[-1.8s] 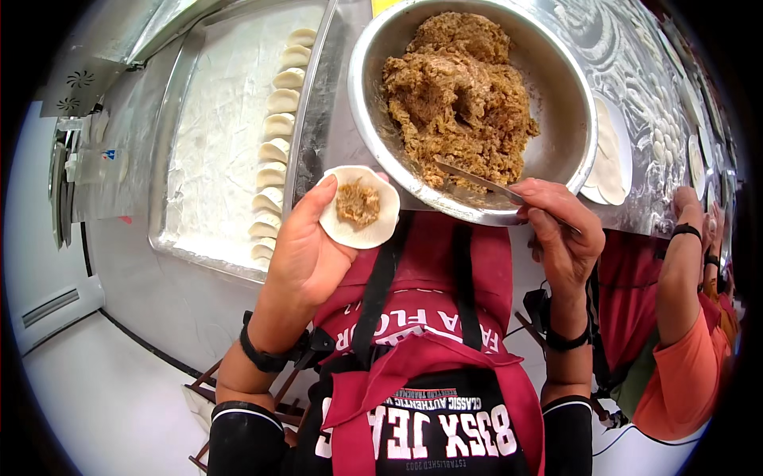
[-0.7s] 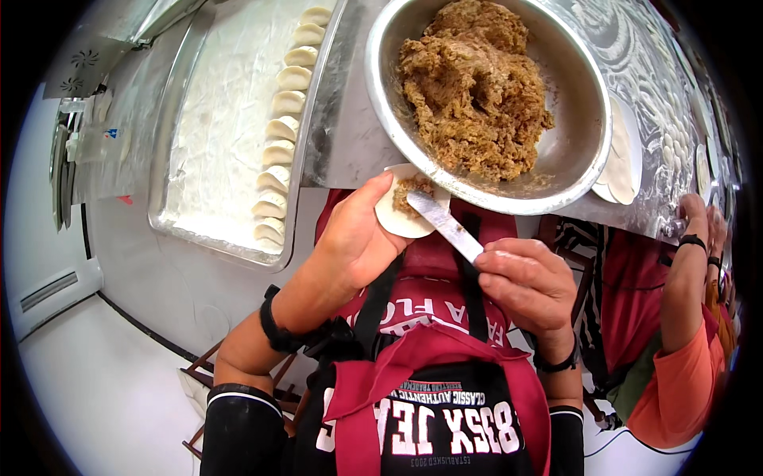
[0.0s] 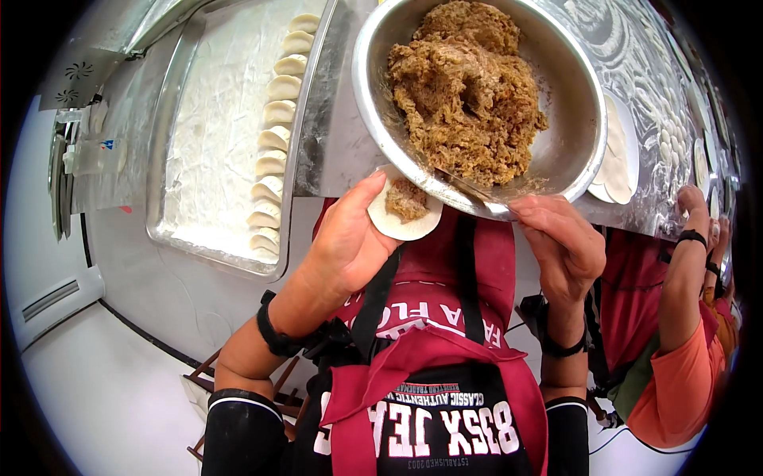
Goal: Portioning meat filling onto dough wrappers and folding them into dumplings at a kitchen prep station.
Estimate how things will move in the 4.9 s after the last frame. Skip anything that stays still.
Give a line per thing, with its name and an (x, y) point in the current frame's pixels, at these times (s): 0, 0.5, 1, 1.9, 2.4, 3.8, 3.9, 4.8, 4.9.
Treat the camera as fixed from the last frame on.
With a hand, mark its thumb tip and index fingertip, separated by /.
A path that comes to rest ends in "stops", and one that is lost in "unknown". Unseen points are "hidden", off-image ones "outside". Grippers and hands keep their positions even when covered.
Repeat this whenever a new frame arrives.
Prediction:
metal filling spatula: (491, 199) (513, 168) (498, 170) (439, 244) (530, 183) hidden hidden hidden hidden
round dough dumpling wrapper: (404, 202) (395, 212) (410, 222) (408, 195) (409, 190) (416, 224) stops
left hand: (377, 166)/(410, 160) (362, 175)/(397, 167) (386, 184)/(425, 173) (365, 159)/(419, 152) (367, 157)/(412, 145) (436, 243)/(442, 191) (437, 241)/(443, 191) (445, 240)/(444, 183) (446, 238)/(443, 179)
right hand: (523, 220)/(526, 208) (536, 196)/(540, 184) (510, 208)/(517, 193) (467, 301)/(465, 296) (545, 207)/(548, 197) (465, 221)/(479, 195) (461, 227)/(475, 199) (441, 231)/(466, 197) (439, 229)/(466, 193)

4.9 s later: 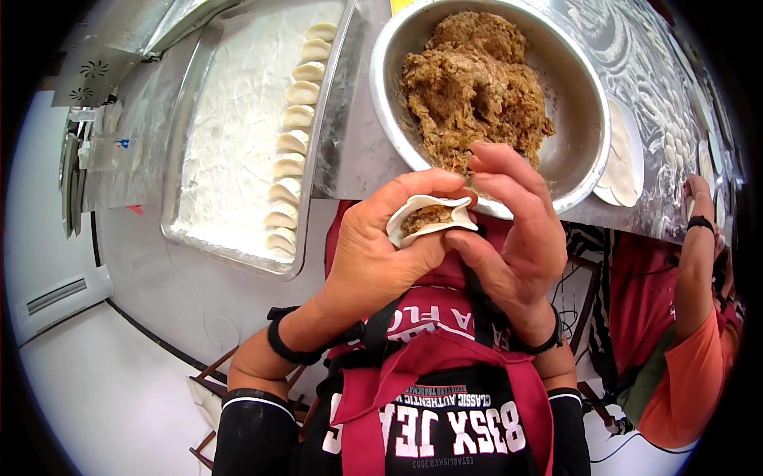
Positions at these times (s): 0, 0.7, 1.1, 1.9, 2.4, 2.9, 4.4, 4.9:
round dough dumpling wrapper: (429, 219) (433, 219) (438, 223) (446, 221) (440, 211) (443, 217) (446, 208) (443, 220)
left hand: (459, 233)/(455, 177) (454, 227)/(461, 180) (458, 233)/(462, 178) (448, 229)/(463, 178) (451, 216)/(458, 170) (451, 225)/(467, 177) (458, 212)/(460, 162) (451, 221)/(464, 168)
right hand: (452, 224)/(477, 188) (456, 217)/(472, 193) (457, 221)/(472, 200) (456, 217)/(471, 193) (454, 213)/(468, 194) (454, 219)/(467, 198) (451, 215)/(463, 189) (452, 222)/(465, 197)

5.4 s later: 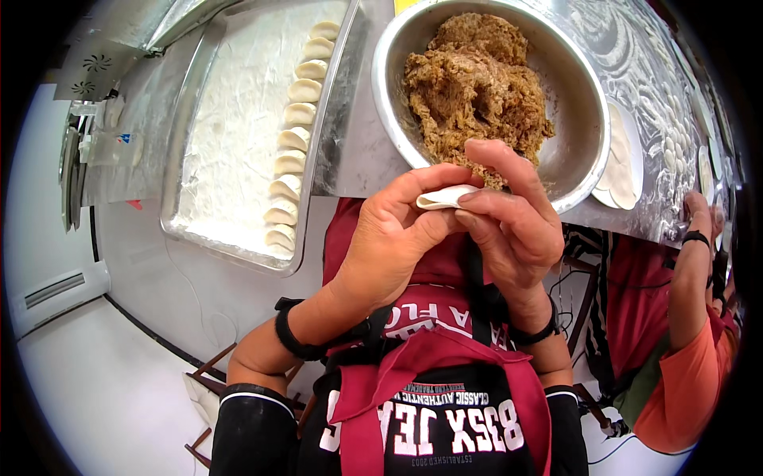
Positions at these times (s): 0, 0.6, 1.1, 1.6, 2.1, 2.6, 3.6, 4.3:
round dough dumpling wrapper: (448, 199) (458, 204) (452, 201) (459, 213) (467, 208) (465, 211) (473, 222) (479, 240)
left hand: (455, 211)/(458, 159) (452, 211)/(466, 162) (455, 206)/(461, 165) (448, 215)/(462, 161) (450, 209)/(479, 173) (444, 193)/(478, 175) (416, 167)/(482, 194) (427, 174)/(487, 198)
right hand: (455, 215)/(466, 191) (457, 211)/(470, 187) (460, 204)/(469, 189) (456, 216)/(464, 198) (463, 211)/(473, 193) (458, 218)/(467, 202) (461, 219)/(465, 205) (461, 236)/(462, 213)

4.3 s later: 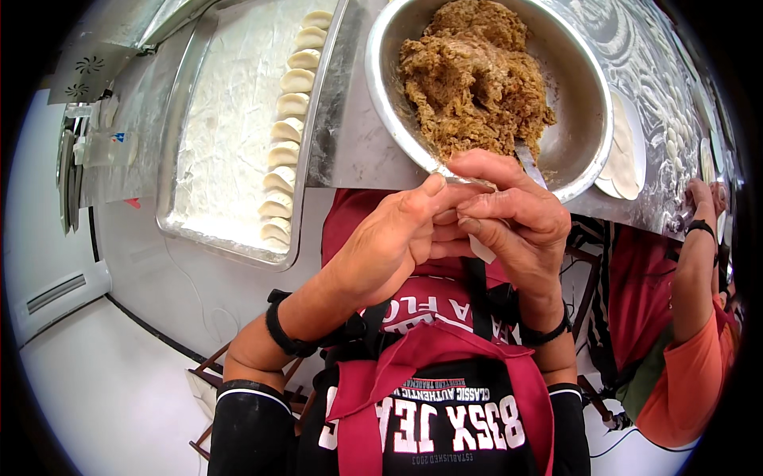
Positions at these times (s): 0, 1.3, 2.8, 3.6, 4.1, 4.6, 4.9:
round dough dumpling wrapper: (479, 232) (457, 209) (447, 199) (443, 201) (440, 207) (458, 219) (463, 227)
left hand: (423, 164)/(487, 188) (432, 169)/(478, 164) (417, 162)/(458, 148) (418, 159)/(456, 153) (414, 158)/(462, 157) (425, 154)/(483, 168) (434, 153)/(493, 171)
right hand: (460, 228)/(461, 204) (456, 212)/(453, 190) (438, 196)/(442, 158) (437, 207)/(439, 161) (445, 217)/(440, 182) (450, 226)/(448, 199) (450, 234)/(449, 209)

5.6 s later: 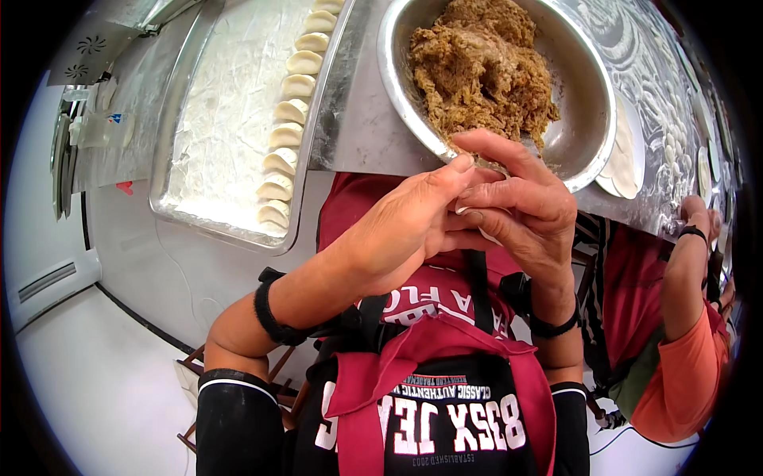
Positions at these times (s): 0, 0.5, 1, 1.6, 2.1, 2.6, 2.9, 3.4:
round dough dumpling wrapper: (479, 223) (489, 234) (474, 212) outside outside outside outside outside
left hand: (453, 147)/(503, 171) (459, 151)/(503, 181) (454, 152)/(491, 172) outside outside outside outside outside
right hand: (471, 208)/(467, 186) (467, 217)/(464, 193) (461, 227)/(462, 193) (585, 298)/(598, 254) (624, 222)/(631, 202) (624, 206)/(631, 190) (624, 203)/(628, 187) (654, 162)/(656, 154)

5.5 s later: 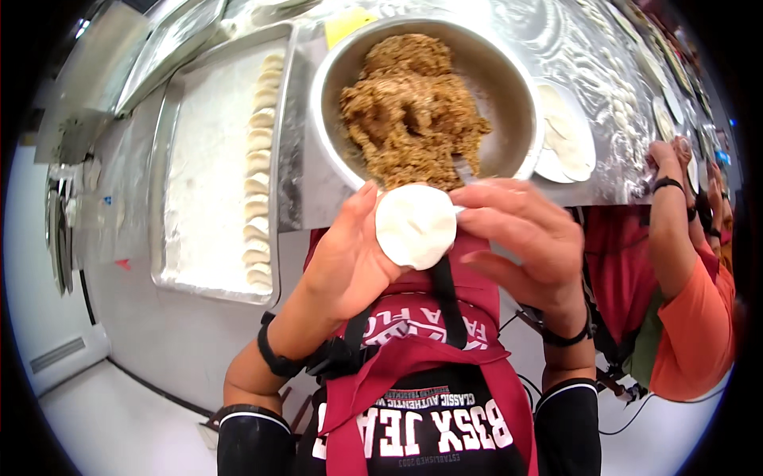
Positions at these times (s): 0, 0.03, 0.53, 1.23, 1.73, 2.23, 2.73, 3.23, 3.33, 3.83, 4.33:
metal filling spatula: (469, 178) (469, 178) (467, 179) (438, 148) (443, 173) (439, 202) (384, 248) (408, 239) (405, 239) (419, 229) (446, 186)
round dough dumpling wrapper: (415, 226) (408, 226) (371, 245) (355, 244) (358, 236) (370, 236) (358, 236) (355, 240) (358, 242) (356, 243) (359, 235)
left hand: (367, 181)/(425, 189) (363, 179)/(421, 185) (378, 231)/(382, 207) (347, 225)/(359, 212) (342, 213)/(358, 202) (342, 207)/(369, 197) (327, 211)/(363, 202) (323, 211)/(356, 203) (326, 211)/(357, 206) (329, 210)/(357, 207) (330, 206)/(354, 201)
right hand: (488, 229)/(495, 190) (485, 240)/(495, 195) (479, 195)/(480, 186) (463, 155)/(457, 146) (458, 171)/(452, 162) (482, 197)/(472, 190) (426, 272)/(422, 267) (451, 231)/(439, 225) (446, 230)/(435, 223) (465, 217)/(455, 207) (477, 190)/(473, 179)

